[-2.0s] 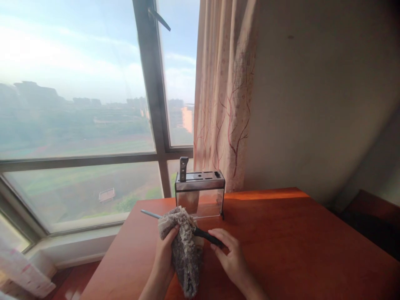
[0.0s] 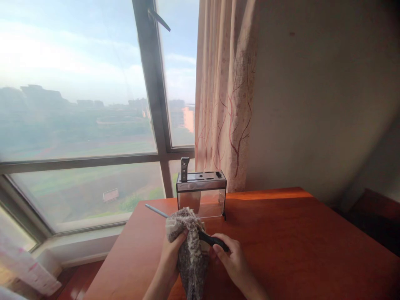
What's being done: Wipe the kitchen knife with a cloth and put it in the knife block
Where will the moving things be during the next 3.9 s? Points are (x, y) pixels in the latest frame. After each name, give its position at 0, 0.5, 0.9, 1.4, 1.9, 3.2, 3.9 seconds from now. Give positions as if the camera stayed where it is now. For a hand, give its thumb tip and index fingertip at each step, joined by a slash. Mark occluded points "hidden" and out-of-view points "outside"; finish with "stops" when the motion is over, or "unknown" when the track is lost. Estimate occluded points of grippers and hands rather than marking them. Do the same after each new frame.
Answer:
black-handled sharpening steel: (189, 228) (195, 229) (200, 228) (192, 229) (198, 226) (190, 229) (192, 227)
fluffy grey cloth: (189, 248) (171, 242) (166, 239) (185, 245) (168, 238) (179, 242) (194, 249)
left hand: (186, 231)/(185, 225) (170, 224)/(173, 221) (161, 222)/(165, 217) (181, 227)/(183, 224) (163, 223)/(166, 220) (174, 224)/(179, 221) (193, 233)/(191, 225)
right hand: (216, 245)/(210, 240) (225, 238)/(219, 234) (229, 234)/(224, 228) (217, 244)/(213, 239) (225, 238)/(223, 235) (214, 247)/(213, 239) (218, 241)/(212, 245)

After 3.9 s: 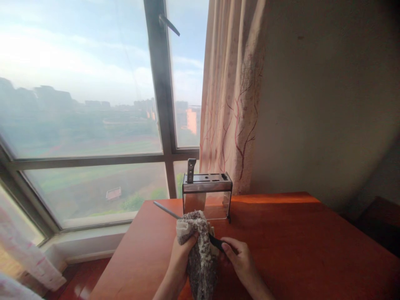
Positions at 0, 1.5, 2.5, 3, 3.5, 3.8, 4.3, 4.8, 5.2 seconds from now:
fluffy grey cloth: (199, 250) hidden (200, 245) (202, 247) (200, 240) (200, 240) (198, 241) (198, 241) (201, 243)
right hand: (223, 243)/(217, 247) (223, 251)/(217, 240) (215, 263)/(211, 244) (218, 255)/(213, 244) (225, 244)/(214, 245) (221, 250)/(213, 244) (220, 255)/(215, 243) stops

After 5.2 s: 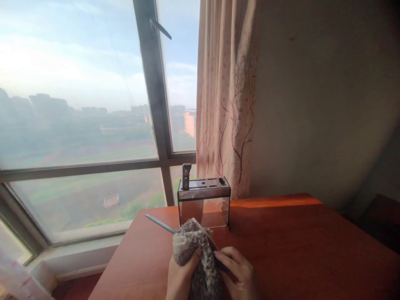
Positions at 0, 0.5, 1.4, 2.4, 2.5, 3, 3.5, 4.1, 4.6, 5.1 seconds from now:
black-handled sharpening steel: (193, 244) (194, 250) (197, 246) (179, 254) (179, 254) (178, 254) (206, 245) (236, 244) (232, 240) (232, 241)
fluffy grey cloth: (199, 256) (198, 262) (181, 259) (178, 258) (179, 258) (179, 258) (209, 239) (237, 236) (235, 234) (244, 231)
left hand: (200, 247)/(195, 243) (196, 249)/(202, 244) (171, 242)/(176, 233) (155, 242)/(167, 230) (166, 240)/(172, 230) (161, 239)/(168, 225) (192, 247)/(187, 225) (220, 266)/(222, 273) (216, 264)/(215, 276) (212, 258)/(208, 275)
right hand: (220, 268)/(212, 254) (216, 273)/(211, 258) (231, 273)/(228, 259) (211, 284)/(210, 267) (210, 284)/(209, 267) outside (229, 266)/(214, 248) (258, 227)/(239, 220) (241, 229)/(239, 221) (256, 224)/(249, 218)

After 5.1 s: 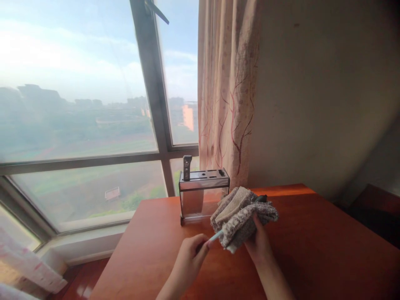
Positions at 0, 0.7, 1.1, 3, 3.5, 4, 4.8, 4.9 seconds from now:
black-handled sharpening steel: (230, 227) (226, 227) (224, 225) (227, 228) (232, 233) (228, 235) (222, 222) (223, 226)
fluffy grey cloth: (241, 217) (234, 223) (240, 223) (232, 228) (235, 237) (234, 235) (236, 225) (236, 225)
right hand: (253, 212)/(247, 207) (238, 217)/(239, 211) (234, 223)/(240, 221) (238, 226)/(237, 221) (245, 222)/(232, 221) (244, 228)/(235, 227) (231, 222)/(236, 217) (231, 222)/(235, 219)

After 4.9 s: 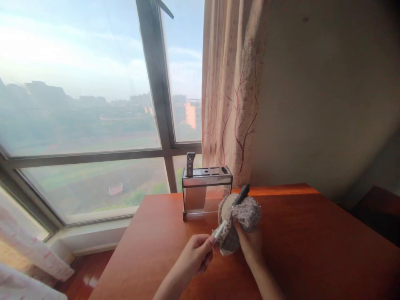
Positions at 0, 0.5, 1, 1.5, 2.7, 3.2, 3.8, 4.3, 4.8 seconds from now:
black-handled sharpening steel: (225, 223) (224, 218) (228, 225) (224, 223) (240, 233) (227, 224) (239, 232) (234, 228) (231, 228)
fluffy grey cloth: (238, 222) (239, 222) (237, 225) (244, 218) hidden (239, 220) (249, 221) (262, 213) (253, 215)
left hand: (214, 234)/(216, 251) (215, 234)/(215, 247) (221, 241)/(219, 256) (213, 236)/(217, 249) (226, 248)/(224, 266) (208, 235)/(208, 234) (222, 245)/(221, 264) (214, 241)/(209, 251) (213, 240)/(213, 248)
right hand: (233, 219)/(237, 216) (235, 219)/(237, 215) (235, 217)/(237, 222) (258, 212)/(247, 208) unknown

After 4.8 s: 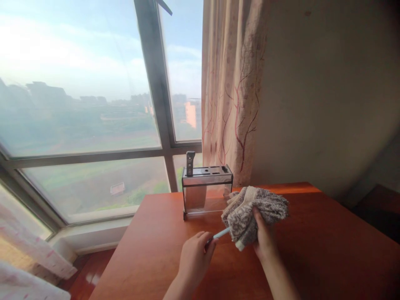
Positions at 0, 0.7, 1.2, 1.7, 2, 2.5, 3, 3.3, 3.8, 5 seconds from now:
black-handled sharpening steel: (232, 227) (233, 229) (234, 231) (234, 232) (234, 231) (232, 230) (224, 232) (225, 232) (227, 233) (226, 237)
fluffy grey cloth: (254, 214) (257, 215) (257, 215) (258, 215) (257, 214) (255, 214) (252, 215) (254, 215) (247, 220) (240, 227)
left hand: (214, 239)/(213, 247) (214, 239)/(211, 250) (217, 247)/(216, 249) (217, 245)/(214, 255) (216, 246)/(214, 251) (213, 240)/(212, 251) (210, 241)/(208, 243) (214, 241)/(211, 247) (219, 238)/(218, 257) (228, 246)/(223, 268)
right hand: (255, 208)/(256, 202) (270, 208)/(257, 201) (266, 208)/(258, 201) (267, 208)/(260, 201) (264, 208)/(258, 202) (262, 208)/(257, 202) (260, 208)/(255, 202) (264, 208)/(255, 202) (261, 216)/(248, 209) (247, 222)/(242, 214)

